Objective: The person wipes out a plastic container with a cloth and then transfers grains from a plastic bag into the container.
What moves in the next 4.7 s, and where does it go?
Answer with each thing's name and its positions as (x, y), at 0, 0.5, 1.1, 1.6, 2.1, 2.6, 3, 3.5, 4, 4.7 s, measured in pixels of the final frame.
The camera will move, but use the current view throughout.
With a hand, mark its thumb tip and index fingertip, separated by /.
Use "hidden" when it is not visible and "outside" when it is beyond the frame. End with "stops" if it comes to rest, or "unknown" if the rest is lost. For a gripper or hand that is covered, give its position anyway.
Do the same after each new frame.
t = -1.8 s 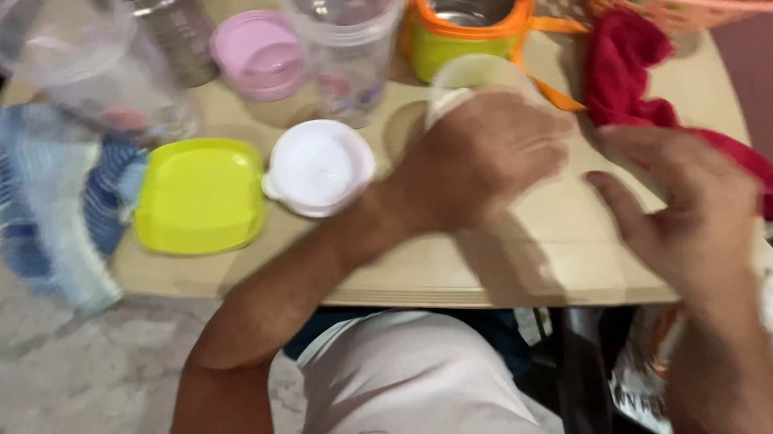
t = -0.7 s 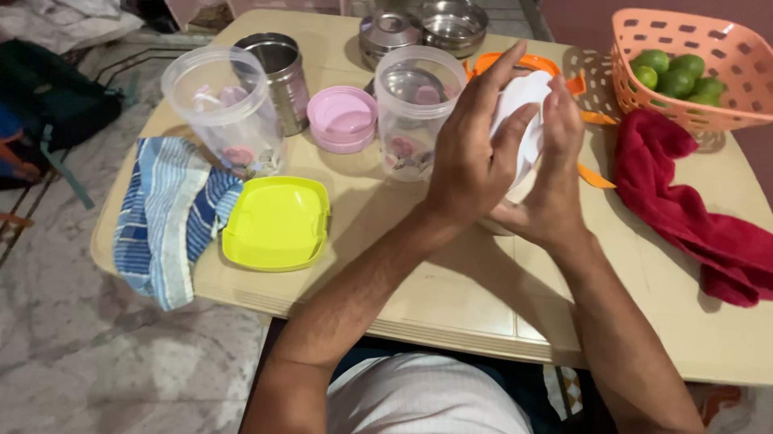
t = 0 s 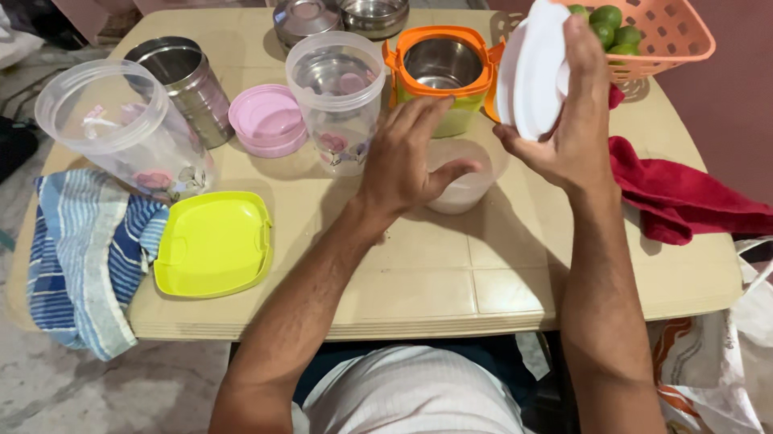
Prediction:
white round lid: (534, 70) (457, 123) (455, 137) (466, 140) (466, 140) (456, 143) (455, 142) (455, 140) (464, 141) (637, 130)
small translucent container of white powder: (463, 172) (437, 180) (440, 178) (450, 180) (453, 184) (449, 187) (448, 182) (448, 182) (455, 182) (598, 158)
red cloth: (670, 193) (670, 193) (670, 193) (670, 193) (652, 183) (625, 169) stops
left hand: (479, 167)/(447, 102) (401, 103)/(420, 78) (438, 116)/(436, 99) (446, 119)/(442, 101) (461, 195)/(440, 94) (461, 192)/(438, 95) (452, 149)/(426, 101) (450, 143)/(428, 101) (418, 111)/(431, 108) (626, 63)/(631, 87)
right hand: (500, 130)/(586, 32) (448, 184)/(463, 80) (455, 200)/(450, 105) (494, 128)/(482, 85) (558, 91)/(571, 76) (461, 131)/(455, 104) (462, 131)/(453, 104) (470, 132)/(457, 106) (500, 121)/(479, 112) (688, 104)/(627, 103)

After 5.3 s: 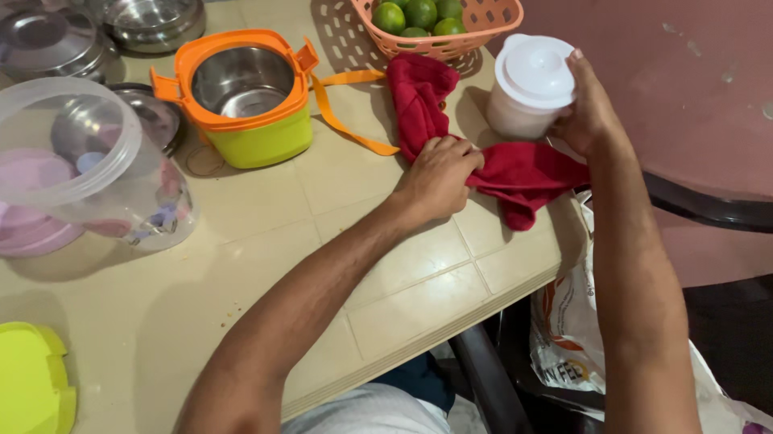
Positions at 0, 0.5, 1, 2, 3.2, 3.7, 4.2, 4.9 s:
white round lid: (537, 70) (517, 60) hidden hidden hidden hidden hidden hidden
small translucent container of white powder: (522, 108) (494, 102) (498, 99) (506, 91) stops
red cloth: (489, 157) (491, 196) (520, 172) (476, 180) stops
white printed shopping bag: (580, 325) (580, 325) (580, 325) (657, 324) (671, 318) (675, 323) (667, 318) (663, 312)
left hand: (467, 191)/(477, 167) (480, 217)/(486, 203) (529, 125)/(510, 120) (562, 344)/(552, 340) (579, 329)/(590, 258) (645, 318)/(625, 268) (581, 294)/(612, 271) (578, 315)/(599, 258)
right hand: (580, 54)/(561, 62) (558, 65)/(545, 68) (708, 274)/(706, 252) (599, 278)/(616, 260) (622, 320)/(626, 312) (616, 309)/(622, 299) (616, 279)/(617, 269) (601, 293)/(613, 279)

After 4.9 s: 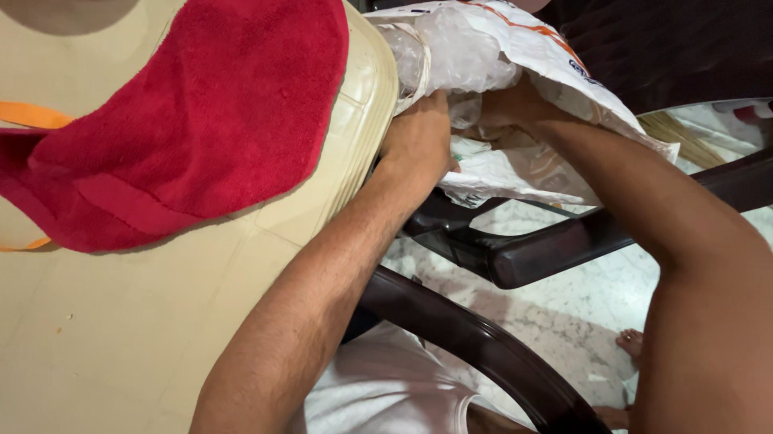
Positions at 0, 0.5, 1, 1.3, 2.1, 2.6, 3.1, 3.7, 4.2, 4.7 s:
clear plastic bag of grains: hidden hidden (494, 124) (477, 140) (485, 150) (494, 137) (559, 128) (592, 75) (325, 139) (129, 339)
white printed shopping bag: (525, 106) (520, 105) (533, 106) (530, 102) (528, 114) (528, 113) (524, 126) (473, 211) stops
left hand: (454, 172)/(435, 98) (451, 160)/(436, 93) (451, 175)/(443, 94) (449, 177)/(448, 99) (466, 175)/(470, 86) (470, 169)/(461, 99) (474, 135)/(475, 121) (511, 156)/(474, 82) (350, 202)/(287, 121) (56, 329)/outside
right hand: (469, 124)/(473, 98) (468, 118)/(470, 90) (488, 137)/(495, 117) (507, 135)/(520, 123) (506, 155)/(509, 145) (518, 135)/(525, 127) (645, 106)/(648, 86) (667, 55)/(710, 5) outside (24, 167)/outside

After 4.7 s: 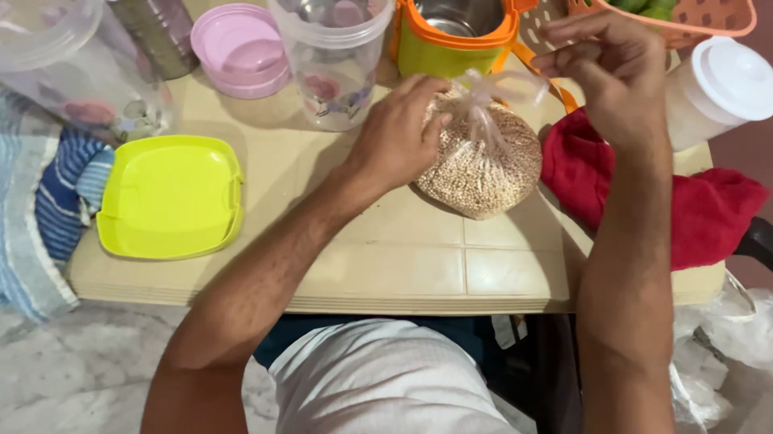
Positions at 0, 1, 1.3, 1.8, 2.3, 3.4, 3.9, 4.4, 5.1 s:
clear plastic bag of grains: (481, 157) (447, 119) (448, 105) (435, 125) (459, 122) (479, 120) (472, 124) (466, 126) (455, 124)
left hand: (448, 121)/(444, 85) (393, 81)/(384, 68) (426, 112)/(404, 31) (413, 105)/(406, 38) (415, 100)/(396, 87) (439, 101)/(430, 82) (426, 77)/(426, 73) (419, 80)/(417, 73) (420, 93)/(401, 91)
right hand: (569, 61)/(558, 43) (488, 62)/(489, 37) (504, 50)/(501, 21) (469, 74)/(464, 53) (531, 48)/(531, 48) (526, 79)/(517, 51) (538, 54)/(528, 51) (512, 60)/(510, 55) (509, 29)/(512, 28)

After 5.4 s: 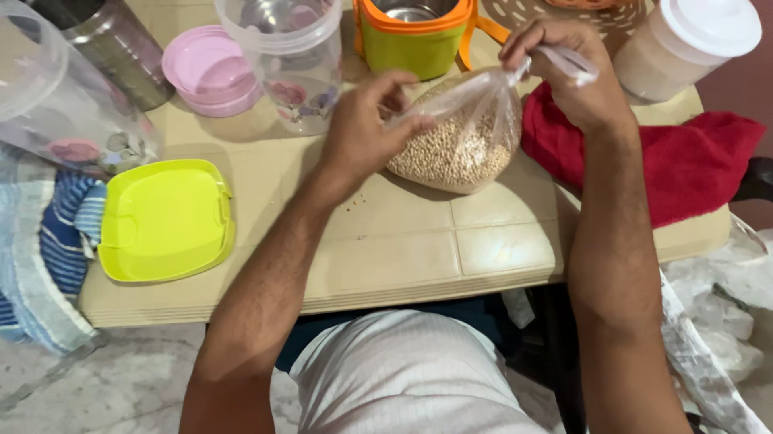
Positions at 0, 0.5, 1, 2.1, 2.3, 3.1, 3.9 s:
clear plastic bag of grains: (459, 135) (452, 145) (473, 149) (452, 143) (453, 142) (453, 143) (467, 145)
medium clear container with flower print: (290, 58) (290, 58) (379, 59) (268, 14) (271, 52) (315, 39) (314, 46)
left hand: (430, 116)/(414, 102) (391, 75)/(365, 9) (430, 105)/(443, 81) (275, 22)/(213, 12) (244, 9)/(190, 22) (338, 41)/(319, 24) (455, 67)/(453, 72)
right hand: (522, 53)/(511, 62) (479, 115)/(470, 89) (488, 107)/(479, 93) (492, 116)/(478, 91) (496, 127)/(475, 92) (512, 64)/(499, 65) (528, 40)/(510, 47)

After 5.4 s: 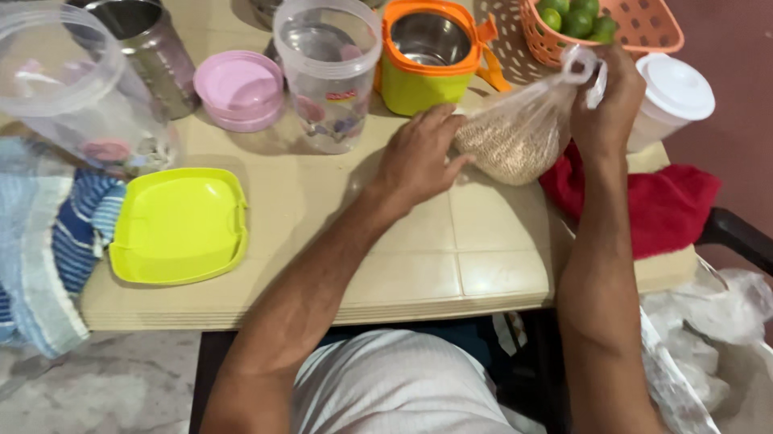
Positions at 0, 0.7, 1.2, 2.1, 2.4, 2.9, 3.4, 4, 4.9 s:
red cloth: (652, 205) (674, 157) (376, 140) (418, 161) (442, 154) (441, 153) (422, 100) (422, 106) (450, 134)
medium clear container with flower print: (329, 75) (331, 58) (332, 72) (352, 98) (385, 110) (382, 113) (354, 101) (355, 82) (387, 120)
left hand: (473, 160)/(464, 114) (363, 89)/outside (342, 51)/(286, 4) (366, 70)/(320, 34) (379, 86)/(343, 35) (376, 84)/(337, 40) (361, 78)/(325, 33) (353, 68)/(304, 11) (361, 82)/(356, 43)
right hand: (587, 82)/(583, 58) (651, 136)/(688, 97) (370, 84)/(379, 32) (387, 122)/(387, 83) (442, 73)/(443, 37) (426, 81)/(432, 40) (386, 123)/(393, 78) (385, 125)/(392, 85) (463, 62)/(429, 42)

